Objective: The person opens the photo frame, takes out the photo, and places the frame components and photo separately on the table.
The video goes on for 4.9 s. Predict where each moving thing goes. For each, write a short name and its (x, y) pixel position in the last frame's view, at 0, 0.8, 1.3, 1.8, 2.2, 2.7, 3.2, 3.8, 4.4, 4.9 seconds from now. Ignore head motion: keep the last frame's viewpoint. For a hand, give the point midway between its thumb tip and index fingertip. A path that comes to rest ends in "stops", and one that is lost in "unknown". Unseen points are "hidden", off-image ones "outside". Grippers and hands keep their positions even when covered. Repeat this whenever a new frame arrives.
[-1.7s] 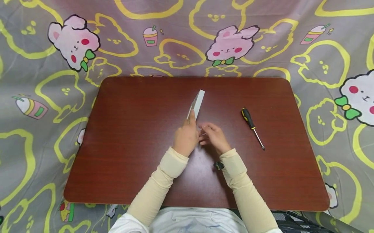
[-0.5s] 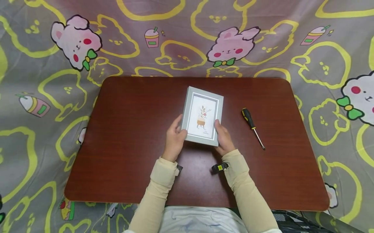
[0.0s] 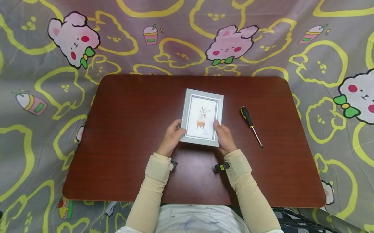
grey photo frame: (202, 117) (200, 124) (202, 131) (205, 133) (205, 135) (205, 136) (205, 135) (205, 134) (202, 129) (193, 116)
white photo with plant drawing: (202, 118) (200, 124) (202, 131) (204, 133) (204, 135) (204, 136) (204, 135) (204, 137) (202, 140) (202, 140)
clear pane: (202, 118) (200, 124) (202, 131) (204, 133) (204, 135) (204, 136) (204, 134) (204, 136) (201, 140) (201, 140)
left hand: (186, 125) (189, 129) (193, 139) (194, 141) (193, 143) (193, 143) (192, 141) (190, 135) (188, 128) (178, 117)
right hand: (212, 122) (211, 127) (213, 133) (216, 136) (216, 138) (216, 140) (216, 140) (216, 139) (214, 133) (206, 117)

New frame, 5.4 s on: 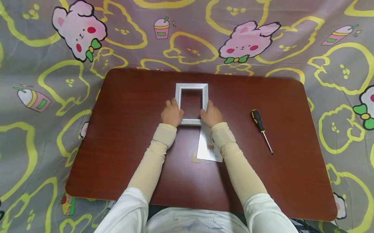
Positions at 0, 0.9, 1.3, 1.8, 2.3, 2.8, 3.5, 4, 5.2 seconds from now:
grey photo frame: (192, 104) (187, 95) stops
clear pane: (209, 144) (209, 144) (209, 144) (209, 144) (209, 144) (209, 144) (214, 146) (219, 140) (224, 111)
left hand: (178, 105) (173, 94) (173, 94) (167, 97) (172, 128) (201, 146) (204, 151) (209, 147) (215, 119)
right hand: (206, 104) (198, 97) (199, 97) (204, 98) (227, 120) (225, 147) (224, 150) (227, 144) (231, 123)

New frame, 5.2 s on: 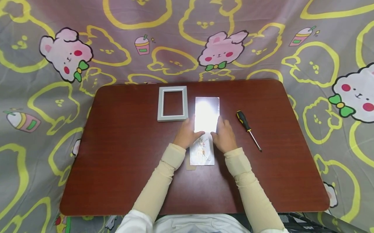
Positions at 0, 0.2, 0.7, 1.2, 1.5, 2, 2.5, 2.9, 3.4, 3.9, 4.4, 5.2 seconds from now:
white photo with plant drawing: (202, 148) (202, 148) (202, 148) (202, 148) (202, 148) (202, 148) (202, 148) (202, 148) (202, 151) (189, 153) (175, 150) (173, 151)
clear pane: (207, 115) (207, 111) (207, 103) stops
left hand: (200, 124) (200, 120) (199, 110) (201, 109) (202, 110) (203, 112) (199, 119) (193, 151) (194, 162) (181, 163) (165, 159) (161, 159)
right hand: (215, 126) (215, 122) (215, 111) (214, 109) (214, 111) (213, 112) (217, 123) (213, 152) (210, 165) (197, 167) (183, 165) (182, 163)

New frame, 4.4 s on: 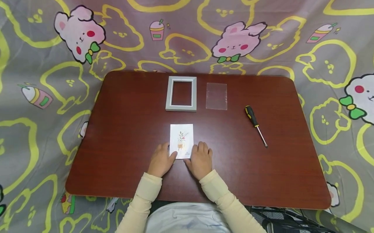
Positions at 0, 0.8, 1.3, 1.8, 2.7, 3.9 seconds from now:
white photo with plant drawing: (182, 141) (181, 141) (186, 138) (202, 138) (220, 139) (217, 139)
left hand: (173, 148) (168, 149) (173, 146) (188, 146) (206, 146) unknown
right hand: (190, 156) (189, 154) (198, 146) (212, 147) (233, 146) unknown

